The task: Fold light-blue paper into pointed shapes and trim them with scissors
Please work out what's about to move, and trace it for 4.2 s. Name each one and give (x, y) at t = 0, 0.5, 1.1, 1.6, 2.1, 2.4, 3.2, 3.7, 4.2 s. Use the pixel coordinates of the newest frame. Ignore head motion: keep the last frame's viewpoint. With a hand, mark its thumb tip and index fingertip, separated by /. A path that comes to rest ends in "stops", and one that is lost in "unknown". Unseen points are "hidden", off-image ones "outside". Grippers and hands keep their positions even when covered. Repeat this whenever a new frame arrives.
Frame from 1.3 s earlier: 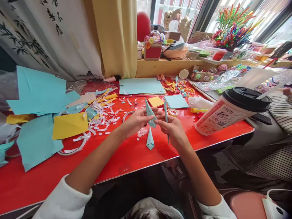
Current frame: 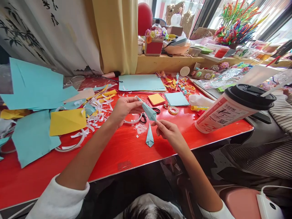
folded light-blue paper cone: (149, 111) (149, 112) (149, 114) (148, 115) (143, 119) (152, 90) (151, 88) (143, 94) (132, 105)
thin light-blue paper stick: (159, 124) (158, 125) (163, 138) (163, 141) (167, 137) (167, 115) (155, 106) (152, 110) (149, 120)
folded light-blue paper cone: (150, 137) (150, 137) (150, 137) (150, 137) (150, 137) (150, 137) (144, 113) (118, 88) (123, 96)
left hand: (145, 102)/(146, 105) (146, 103)/(145, 105) (146, 104)/(147, 108) (144, 105)/(144, 107) (134, 114)/(137, 115) (142, 131)/(148, 129) (136, 113)/(143, 111) (123, 98)/(121, 90) (119, 93)/(120, 95)
right hand: (156, 122)/(151, 126) (156, 122)/(151, 126) (152, 118)/(150, 121) (159, 111)/(148, 116) (145, 120)/(143, 123) (153, 90)/(149, 83) (152, 85)/(146, 81) (148, 79)/(134, 86) (132, 97)/(129, 102)

